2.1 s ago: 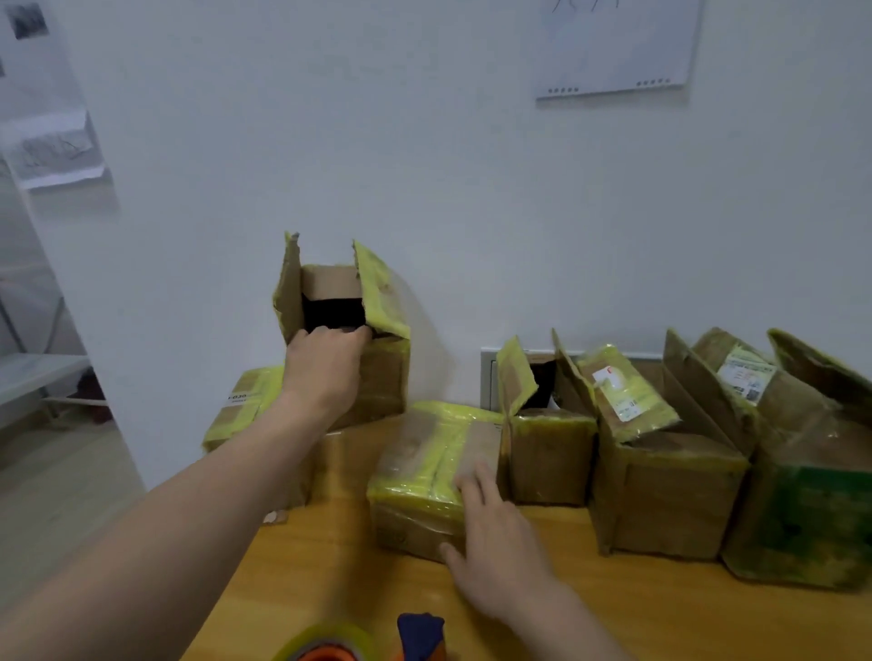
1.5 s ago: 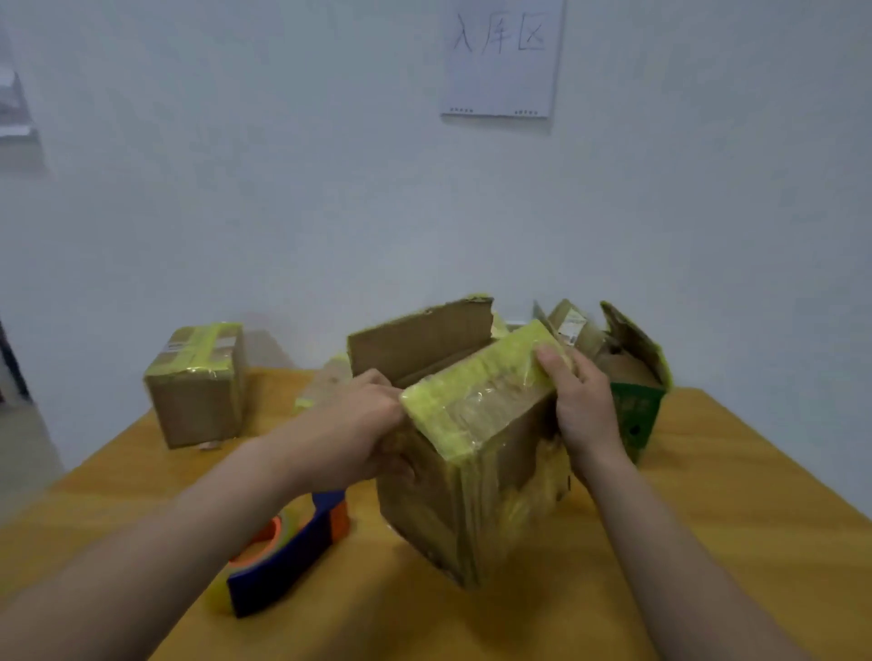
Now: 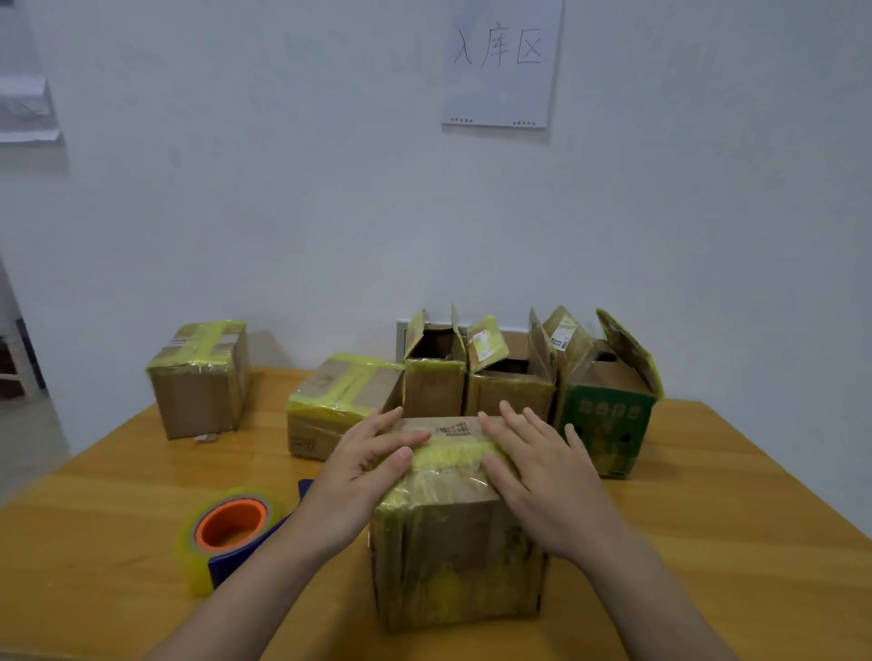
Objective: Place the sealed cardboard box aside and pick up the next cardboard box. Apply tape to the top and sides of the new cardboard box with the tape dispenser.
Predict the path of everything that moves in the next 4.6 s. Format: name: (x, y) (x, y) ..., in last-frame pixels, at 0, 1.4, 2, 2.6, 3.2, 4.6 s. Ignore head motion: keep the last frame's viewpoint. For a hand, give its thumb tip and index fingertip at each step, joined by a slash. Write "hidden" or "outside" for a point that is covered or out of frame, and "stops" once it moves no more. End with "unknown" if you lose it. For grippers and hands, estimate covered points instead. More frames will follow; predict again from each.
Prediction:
orange and blue tape dispenser: (245, 538) (426, 400) (427, 406) (409, 399) (400, 421) (409, 431)
left hand: (410, 446)/(431, 429) (477, 350)/(452, 370) (484, 363)/(467, 367) (464, 355)/(448, 356) (467, 388)/(439, 378) (479, 398)/(446, 392)
right hand: (481, 448)/(477, 406) (551, 367)/(496, 386) (515, 390)/(506, 392) (547, 405)/(563, 391) (527, 415)/(542, 384) (501, 424)/(499, 381)

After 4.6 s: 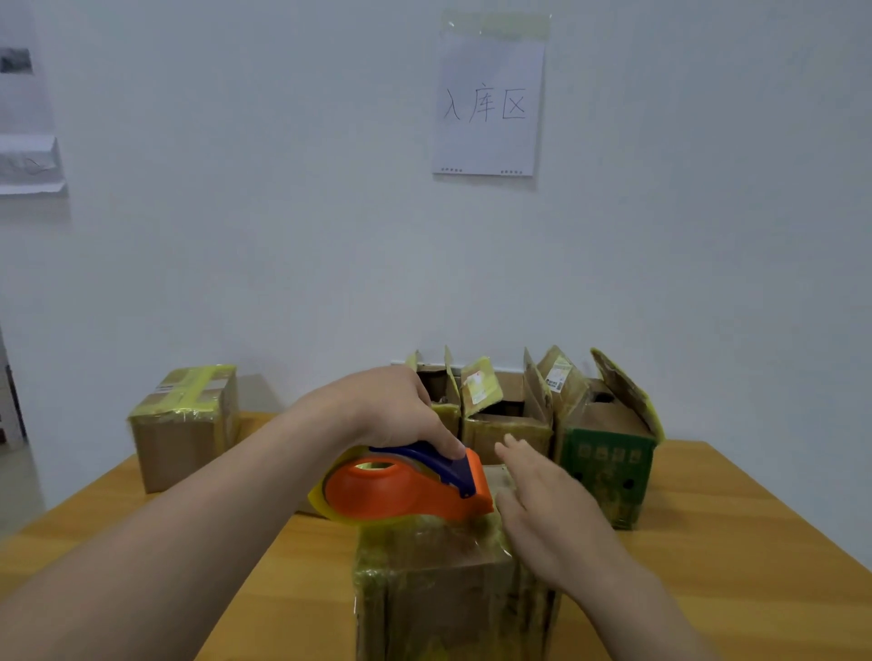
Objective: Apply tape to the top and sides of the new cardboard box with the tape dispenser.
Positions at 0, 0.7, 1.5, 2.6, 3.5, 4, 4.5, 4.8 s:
tall brown cardboard box with yellow tape: (454, 579) (458, 581) (450, 611) (446, 602) stops
orange and blue tape dispenser: (398, 482) (335, 480) (279, 533) (174, 550) (243, 558) (262, 609) (254, 638) (254, 638)
left hand: (469, 447)/(435, 441) (404, 454)/(373, 439) (354, 473)/(330, 470) (291, 476)/(279, 475) (315, 521)/(288, 494) (318, 598)/(298, 542) (333, 516)/(313, 499) (446, 543)/(403, 476)
right hand: (494, 474)/(491, 428) (495, 492)/(495, 453) (403, 575)/(426, 478) (330, 602)/(365, 467) (326, 600)/(363, 466) (325, 601)/(366, 465) (392, 498)/(413, 440) (455, 515)/(497, 466)

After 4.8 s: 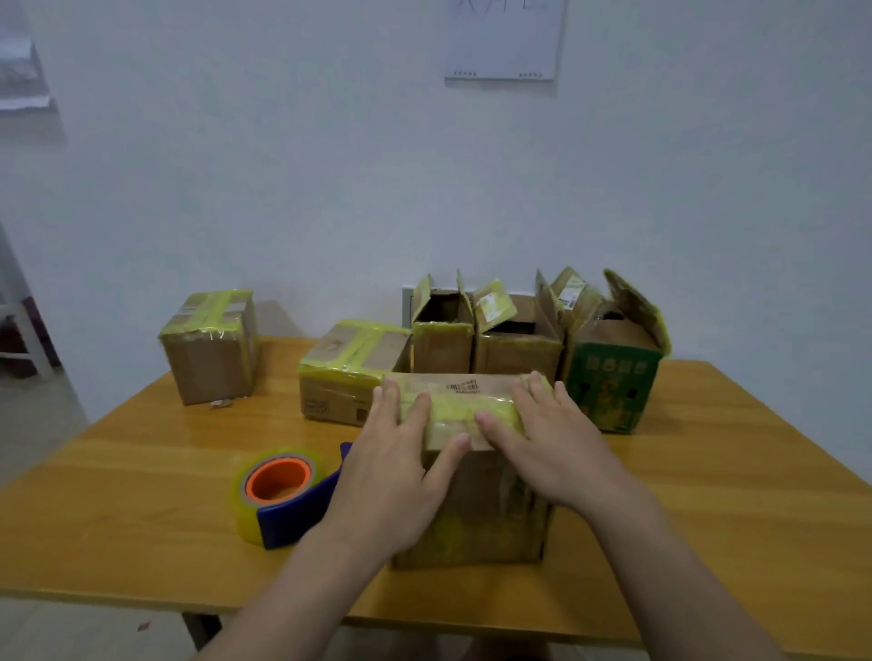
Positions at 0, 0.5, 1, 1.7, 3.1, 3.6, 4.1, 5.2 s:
left hand: (468, 428)/(426, 377) (471, 428)/(424, 384) (475, 421)/(472, 387) (527, 421)/(522, 393) (406, 369)/(366, 403) (403, 377)/(385, 425) (410, 392)/(377, 445) (444, 489)/(439, 430)
right hand: (475, 409)/(512, 371) (531, 414)/(511, 401) (533, 419)/(521, 402) (546, 418)/(522, 405) (528, 390)/(571, 414) (530, 385)/(556, 426) (526, 384)/(546, 424) (467, 420)/(463, 396)

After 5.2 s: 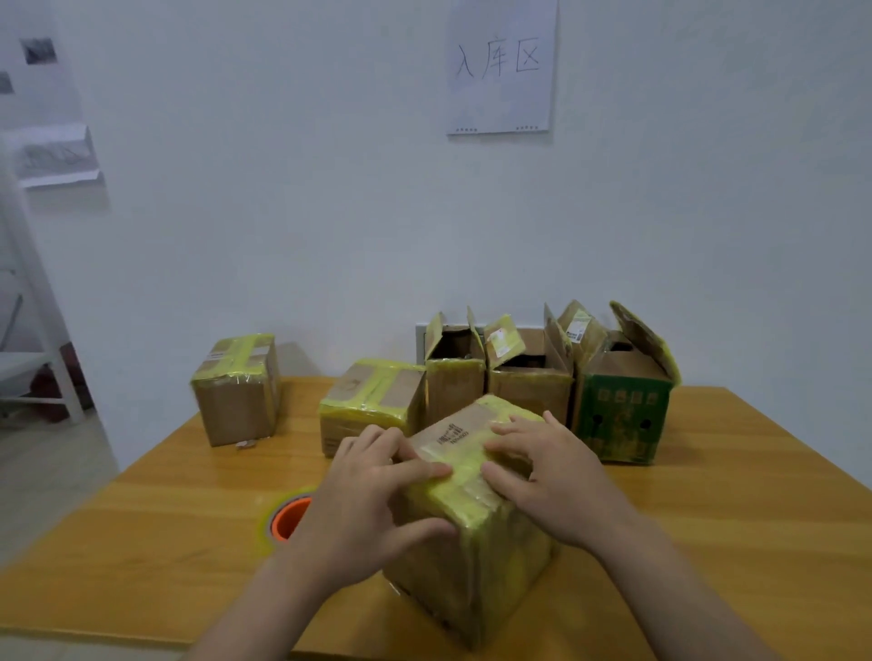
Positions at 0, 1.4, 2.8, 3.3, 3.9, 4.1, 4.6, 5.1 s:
tall brown cardboard box with yellow tape: (470, 518) (503, 503) (503, 503) (503, 503) (503, 497) (496, 497) (489, 497) (489, 496)
orange and blue tape dispenser: (293, 525) (387, 434) (387, 471) (382, 476) (379, 484) (377, 486) (347, 489) (339, 489)
left hand: (460, 527)/(454, 467) (410, 434)/(393, 400) (430, 430)/(414, 402) (424, 443)/(409, 418) (422, 448)/(406, 425) (417, 448)/(403, 425) (378, 457)/(379, 445) (359, 450)/(367, 447)
right hand: (480, 457)/(476, 433) (483, 379)/(463, 395) (561, 431)/(563, 441) (553, 434)/(558, 443) (536, 415)/(554, 384) (471, 414)/(464, 383) (444, 433)/(458, 405) (441, 438)/(458, 406)

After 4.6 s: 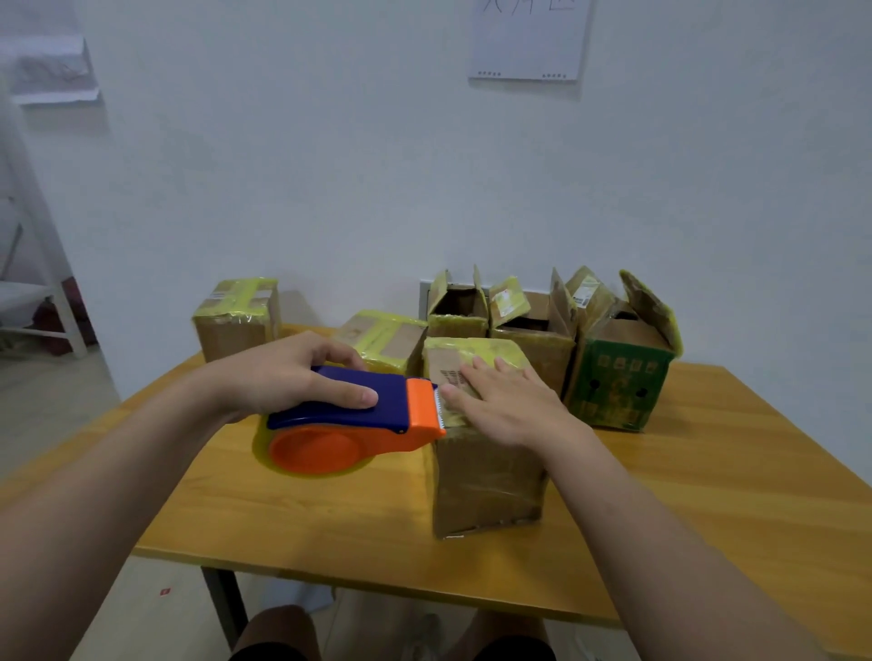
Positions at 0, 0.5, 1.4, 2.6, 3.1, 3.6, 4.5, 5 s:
tall brown cardboard box with yellow tape: (484, 443) (484, 442) (485, 441) (478, 433) (479, 431) (480, 424) (478, 430) (474, 432)
orange and blue tape dispenser: (347, 421) (339, 421) (345, 411) (345, 470) (315, 475) stops
left hand: (379, 393)/(380, 385) (360, 385)/(368, 386) (406, 394)/(379, 385) (388, 478)/(371, 415) (474, 450)/(474, 405) (478, 446)/(469, 406) (454, 416)/(462, 403) (441, 419)/(456, 399)
right hand: (444, 381)/(460, 357) (441, 385)/(460, 358) (435, 389)/(461, 358) (492, 329)/(466, 339) (495, 444)/(491, 403) (495, 438)/(507, 408) (518, 424)/(508, 403) (515, 423)/(508, 405)

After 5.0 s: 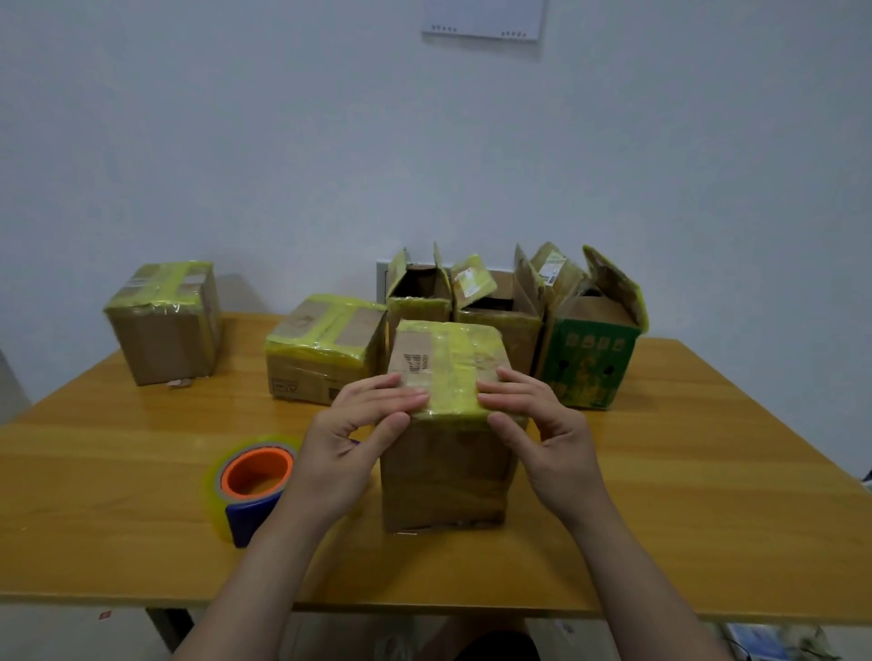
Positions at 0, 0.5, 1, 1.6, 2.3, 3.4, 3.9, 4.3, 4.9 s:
tall brown cardboard box with yellow tape: (446, 428) (446, 427) (448, 423) (450, 421) (453, 420) (459, 420) (455, 421) (454, 427) (511, 451)
left hand: (407, 415)/(423, 392) (402, 422)/(415, 392) (405, 428)/(403, 409) (432, 418)/(431, 399) (460, 413)/(455, 396) (414, 413)/(419, 381) (405, 419)/(415, 391) (511, 454)/(442, 383) (439, 435)/(479, 385)
right hand: (489, 414)/(480, 395) (507, 419)/(496, 394) (502, 425)/(493, 397) (493, 414)/(492, 405) (480, 409)/(484, 395) (523, 417)/(517, 403) (512, 406)/(508, 407) (541, 403)/(530, 390) (581, 410)/(575, 423)

